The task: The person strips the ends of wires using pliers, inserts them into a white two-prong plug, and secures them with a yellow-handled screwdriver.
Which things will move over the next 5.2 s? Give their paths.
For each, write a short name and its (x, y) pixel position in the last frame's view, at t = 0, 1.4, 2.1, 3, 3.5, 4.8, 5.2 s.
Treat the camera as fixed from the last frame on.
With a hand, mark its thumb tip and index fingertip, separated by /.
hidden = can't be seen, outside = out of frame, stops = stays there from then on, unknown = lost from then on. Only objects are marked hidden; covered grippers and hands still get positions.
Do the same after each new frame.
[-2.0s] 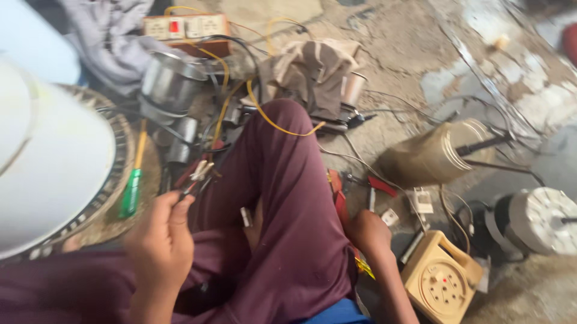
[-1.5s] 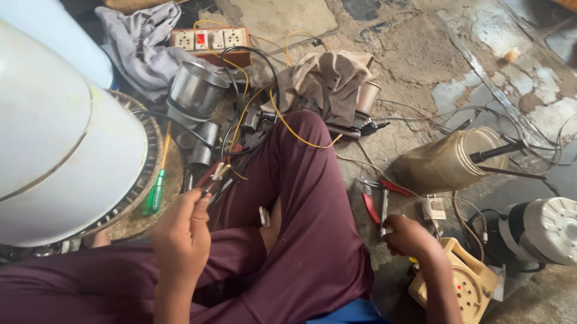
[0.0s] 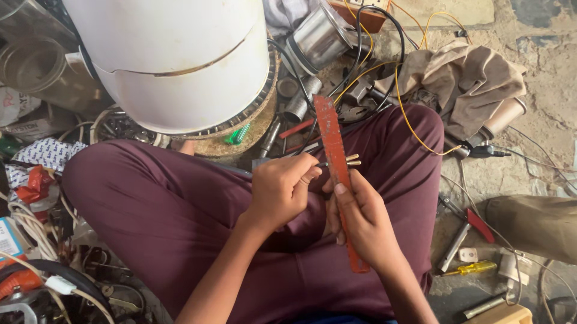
black power cord with brass pins: (321, 165) (295, 148) (311, 171) (310, 163) (296, 144) (300, 154) (297, 159)
red hacksaw blade: (339, 180) (323, 179) (327, 175) (328, 171) (324, 192) (335, 192) (325, 193)
left hand: (319, 166)/(311, 170) (293, 150)/(283, 156) (302, 172)/(304, 175) (300, 158)/(298, 161) (295, 153)/(295, 156) (299, 162)/(288, 168) (295, 176)/(298, 173)
right hand: (341, 186)/(328, 190) (321, 178)/(312, 193) (326, 176)/(317, 191) (326, 180)/(317, 195) (327, 183)/(317, 198) (334, 191)/(327, 209) (328, 190)/(320, 205)

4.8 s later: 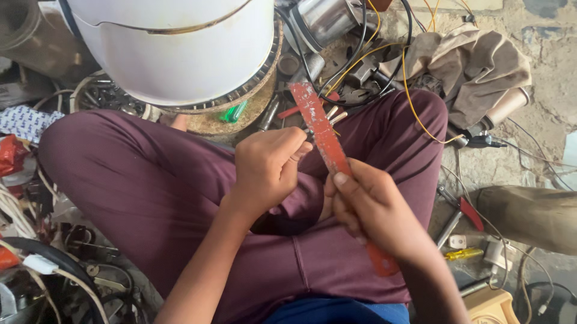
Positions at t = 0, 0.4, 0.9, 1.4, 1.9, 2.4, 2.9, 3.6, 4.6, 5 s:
black power cord with brass pins: (308, 134) (305, 139) (310, 147) (326, 165) (329, 165) (326, 143) (332, 169) (330, 153) (325, 163) (328, 145)
red hacksaw blade: (341, 176) (330, 176) (328, 179) (336, 170) (341, 173) (344, 193) (345, 188) (394, 186) (457, 201) (445, 206)
left hand: (306, 142)/(295, 149) (301, 157)/(306, 154) (293, 146)/(300, 149) (307, 166)/(312, 163) (314, 169)/(317, 170) (308, 153)/(315, 154) (320, 173)/(324, 171) (322, 156)/(332, 164) (323, 172)/(329, 168) (326, 148)/(333, 149)
right hand: (341, 174)/(332, 194) (334, 173)/(324, 189) (326, 176)/(320, 192) (331, 175)/(323, 190) (338, 175)/(330, 190) (337, 185)/(327, 202) (343, 186)/(331, 201) (397, 193)/(379, 199) (453, 207)/(447, 205) (438, 211)/(442, 207)

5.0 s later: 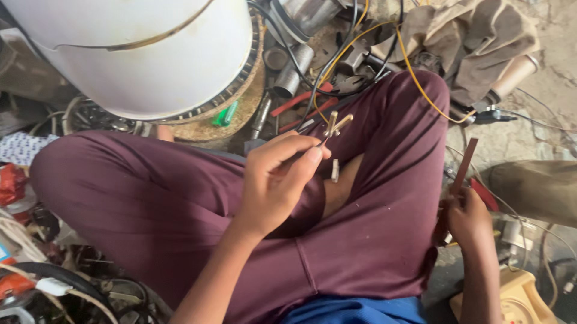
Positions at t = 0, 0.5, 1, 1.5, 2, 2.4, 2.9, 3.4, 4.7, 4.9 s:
black power cord with brass pins: (317, 148) (321, 143) (320, 138) (281, 127) (263, 125) (302, 143) (328, 146) (326, 147) (321, 160) (321, 160)
red hacksaw blade: (458, 187) (453, 187) (454, 186) (448, 196) (448, 196) (467, 194) (469, 189) stops
red-handled wire stripper pliers: (478, 191) (478, 191) (478, 191) (478, 191) (478, 191) (478, 191) (510, 191) (449, 198) (368, 177) (364, 170)
left hand: (314, 152)/(323, 151) (314, 149)/(334, 144) (312, 146)/(334, 146) (280, 131)/(293, 135) (257, 133)/(274, 128) (299, 150)/(313, 141) (324, 158)/(338, 143) (321, 158)/(324, 147) (316, 172)/(319, 161) (321, 169)/(321, 163)
right hand: (451, 194)/(455, 189) (444, 199)/(451, 198) (444, 198)/(455, 197) (515, 217)/(513, 222) (473, 224)/(490, 226) (450, 204)/(454, 218) (535, 216)/(535, 218) (485, 225)/(465, 200) (363, 203)/(389, 127) (360, 195)/(390, 114)

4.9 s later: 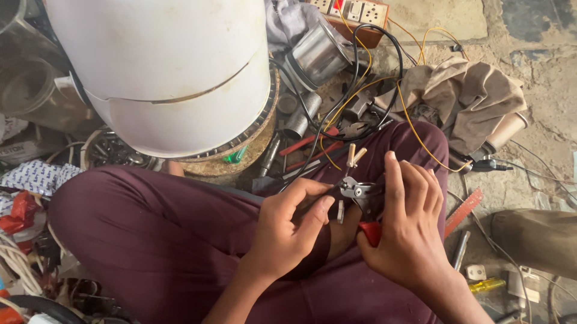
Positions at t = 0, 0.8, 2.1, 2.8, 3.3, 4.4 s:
black power cord with brass pins: (330, 193) (314, 185) (321, 186) (317, 190) (310, 184) (310, 216)
red-handled wire stripper pliers: (368, 203) (359, 193) (383, 201) (377, 180) (383, 210) (349, 284)
left hand: (330, 201)/(330, 195) (322, 191)/(321, 190) (318, 195)/(324, 192) (315, 197)/(320, 196) (312, 191)/(312, 181) (332, 238)/(315, 232)
right hand: (364, 227)/(394, 154) (366, 217)/(350, 165) (375, 238)/(356, 173) (372, 229)/(333, 155) (365, 260)/(344, 179) (358, 291)/(328, 235)

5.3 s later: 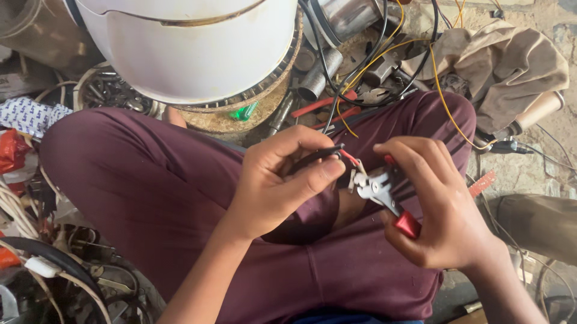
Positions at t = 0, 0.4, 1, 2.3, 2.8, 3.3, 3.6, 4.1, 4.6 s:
black power cord with brass pins: (325, 153) (326, 169) (318, 160) (327, 173) (361, 179) (371, 195) (390, 201) (358, 172) (329, 134)
red-handled wire stripper pliers: (386, 193) (399, 163) (424, 177) (372, 169) (393, 188) (406, 193) (550, 190) (482, 197) (519, 226)
left hand: (336, 169)/(335, 155) (338, 184)/(339, 178) (330, 174)/(344, 157) (340, 181)/(333, 175) (361, 200)/(340, 172) (363, 211)/(345, 183) (403, 220)/(386, 192) (360, 188)/(383, 159) (332, 139)/(325, 145)
right hand: (390, 215)/(384, 148) (402, 181)/(393, 103) (399, 210)/(418, 129) (398, 201)/(369, 110) (405, 204)/(374, 118) (397, 201)/(397, 179) (490, 228)/(469, 191) (447, 201)/(491, 191) (479, 197)/(504, 177)

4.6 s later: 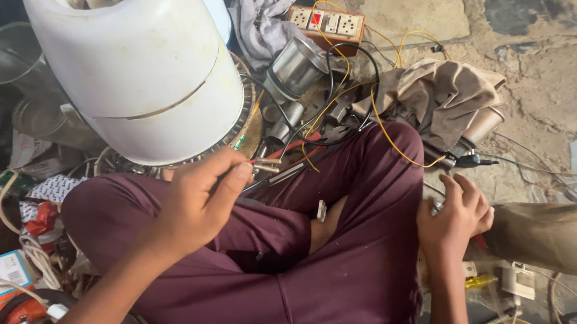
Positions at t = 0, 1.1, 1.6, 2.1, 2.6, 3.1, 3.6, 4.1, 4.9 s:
black power cord with brass pins: (245, 166) (291, 203) (307, 186) (306, 167) (294, 174) (298, 164) (307, 184) (304, 189) (309, 186)
white plug housing: (322, 211) hidden (333, 177) (317, 161) (307, 167) (305, 174) (319, 180) (319, 179) (320, 172)
left hand: (245, 169)/(247, 175) (289, 209)/(291, 193) (307, 191)/(309, 173) (303, 171)/(303, 154) (298, 153)/(293, 140) (303, 158)/(304, 142) (316, 167)/(319, 154) (316, 166)/(311, 157) (322, 160)/(302, 137)
right hand: (429, 200)/(444, 179) (309, 208)/(313, 203) (340, 183)/(345, 165) (318, 174)/(328, 147) (304, 177)/(313, 150) (327, 167)/(323, 154) (332, 161)/(328, 157) (327, 155)/(325, 152) (313, 179)/(328, 146)

